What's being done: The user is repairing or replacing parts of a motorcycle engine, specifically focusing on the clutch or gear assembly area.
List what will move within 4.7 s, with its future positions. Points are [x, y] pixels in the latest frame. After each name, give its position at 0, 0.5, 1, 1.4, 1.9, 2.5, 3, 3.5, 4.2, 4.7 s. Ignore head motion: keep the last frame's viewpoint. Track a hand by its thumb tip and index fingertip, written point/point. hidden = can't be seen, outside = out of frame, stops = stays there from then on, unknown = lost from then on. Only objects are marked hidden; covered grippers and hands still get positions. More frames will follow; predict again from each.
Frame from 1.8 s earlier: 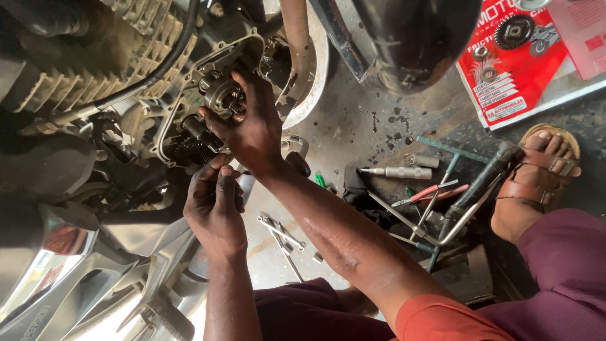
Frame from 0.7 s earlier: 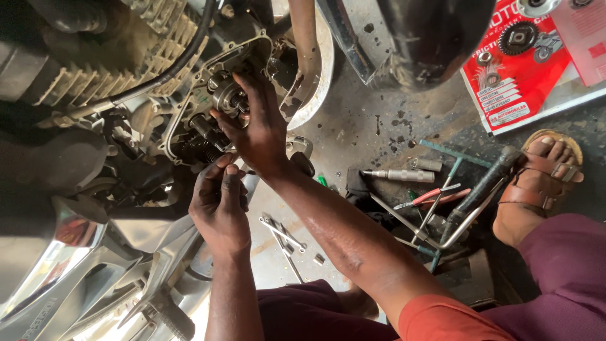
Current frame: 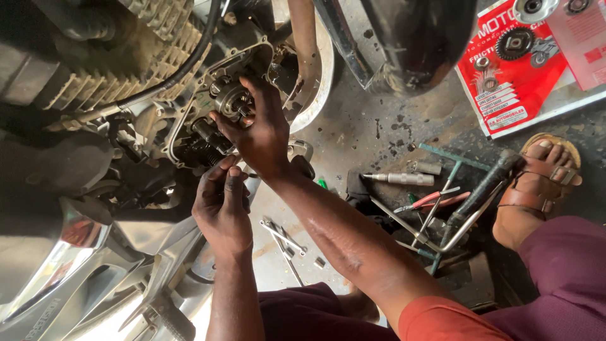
round metal gear: [236, 100] [236, 100] [230, 93] [228, 95] [228, 93] [259, 140] [251, 167] [250, 169] [234, 190] [183, 220]
left hand: [233, 171]/[233, 160] [235, 170]/[234, 159] [238, 171]/[237, 158] [237, 172]/[236, 160] [237, 171]/[236, 161] [235, 172]/[236, 165] [257, 180]/[247, 168] [245, 180]/[247, 175] [224, 195]/[236, 195] [166, 226]/[185, 214]
right hand: [214, 115]/[242, 77] [212, 111]/[246, 76] [207, 106]/[240, 72] [208, 106]/[237, 67] [208, 106]/[239, 67] [234, 152]/[268, 114] [253, 190]/[258, 150] [254, 199]/[256, 147] [264, 187]/[251, 167] [244, 100]/[228, 93]

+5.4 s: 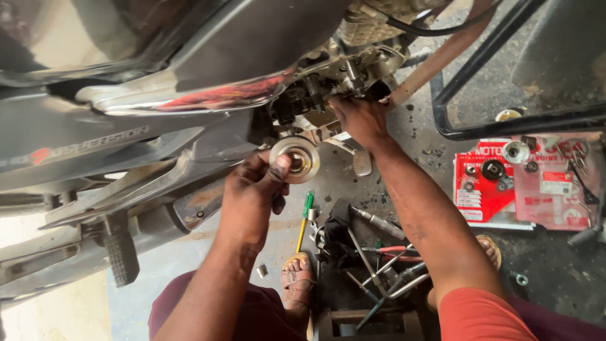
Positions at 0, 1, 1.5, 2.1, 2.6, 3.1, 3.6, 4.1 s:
round metal gear: [294, 160] [255, 214] [240, 211] [311, 235] [314, 237] [316, 229] [316, 226] [316, 223]
left hand: [284, 158]/[289, 160] [242, 219]/[249, 208] [232, 217]/[235, 211] [304, 242]/[304, 234] [308, 242]/[308, 233] [311, 236]/[309, 226] [312, 230]/[310, 226] [312, 227]/[307, 220]
right hand: [333, 106]/[328, 97] [394, 185]/[396, 173] [348, 129]/[349, 125] [336, 92]/[338, 96] [326, 94]/[317, 108] [325, 91]/[317, 105] [352, 96]/[348, 89] [345, 93]/[349, 81]

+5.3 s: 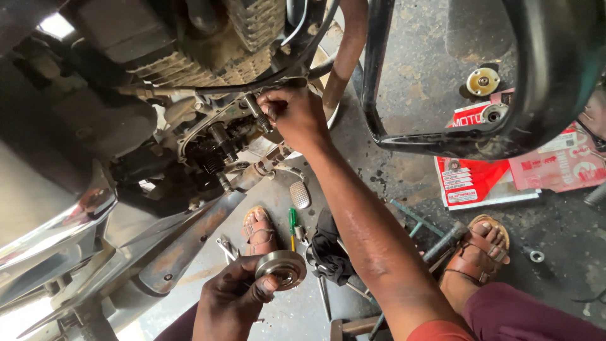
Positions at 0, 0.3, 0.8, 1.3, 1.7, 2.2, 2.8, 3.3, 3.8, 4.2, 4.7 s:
round metal gear: [280, 270] [276, 264] [265, 265] [252, 267] [216, 308] [208, 298] [241, 257] [392, 205] [500, 195] [486, 195] [486, 195]
left hand: [274, 281]/[272, 268] [271, 270]/[276, 260] [258, 274]/[260, 262] [248, 269]/[254, 260] [231, 256]/[243, 252] [213, 252]/[230, 246] [225, 240]/[238, 231] [272, 271]/[275, 255] [343, 247]/[342, 237] [429, 195]/[430, 177] [334, 199]/[320, 195]
right hand: [269, 105]/[260, 102] [258, 110]/[254, 103] [258, 107]/[257, 99] [256, 109]/[254, 100] [251, 311]/[232, 239] [242, 277]/[223, 240] [249, 263]/[242, 211] [365, 181]/[393, 160] [464, 179]/[504, 178] [503, 172]/[523, 170] [571, 158]/[586, 148]

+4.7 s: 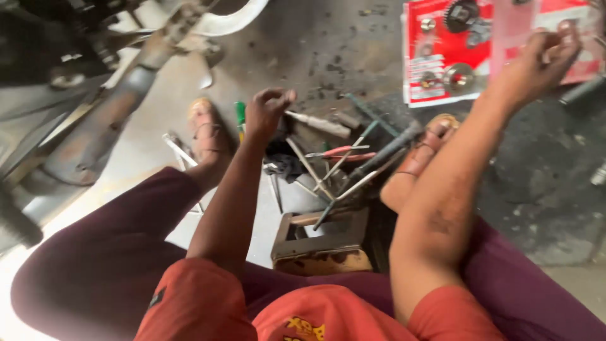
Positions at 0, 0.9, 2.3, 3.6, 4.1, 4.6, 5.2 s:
black cloth rag: [282, 156] hidden [344, 189] [295, 211] [249, 267] [259, 255] [220, 211]
left hand: [294, 95]/[281, 94] [324, 104]/[324, 90] [339, 248]/[337, 185] [298, 136]/[344, 115] [319, 225]/[307, 192] [304, 174]/[305, 167] [321, 202]/[312, 155]
right hand: [541, 36]/[559, 24] [289, 96]/[279, 71] [360, 111]/[382, 91] [314, 172]/[307, 135] [331, 163]/[305, 171] [315, 227]/[315, 186] [360, 107]/[328, 111]

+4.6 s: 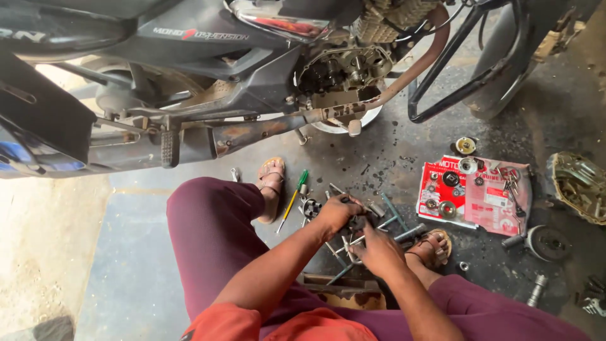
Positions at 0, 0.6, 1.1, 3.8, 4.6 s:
black cloth rag: [354, 222] [383, 177] [355, 239] [347, 257] [347, 257]
yellow screwdriver with green handle: [292, 201] [292, 201] [292, 201] [292, 201] [285, 127]
left hand: [361, 208]/[361, 205] [387, 218]/[394, 188] [176, 27]/[177, 31] [238, 95]/[233, 97] [257, 92]/[261, 98]
right hand: [349, 251]/[360, 222] [416, 182]/[386, 181] [366, 240]/[361, 230] [304, 181]/[293, 173] [291, 165]/[292, 149]

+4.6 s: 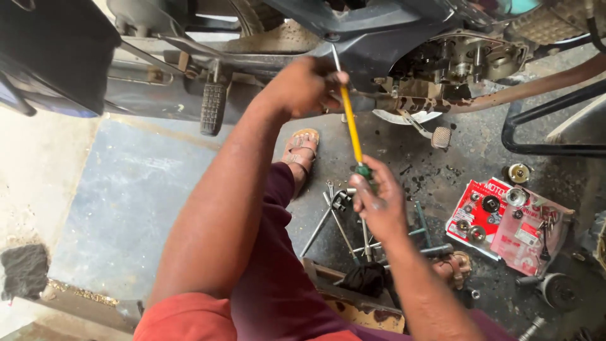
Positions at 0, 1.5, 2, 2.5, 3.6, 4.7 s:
yellow screwdriver with green handle: [350, 121] [346, 115] [340, 115] [342, 107] [330, 125] [315, 130]
left hand: [351, 79]/[348, 86] [351, 70]/[348, 59] [344, 78]/[342, 63] [341, 77]/[337, 54] [339, 92]/[335, 93] [315, 186]/[328, 179]
right hand: [355, 180]/[359, 158] [345, 152]/[332, 146] [345, 146]/[325, 144] [342, 140]/[336, 142] [344, 156]/[333, 179] [326, 181]/[331, 179]

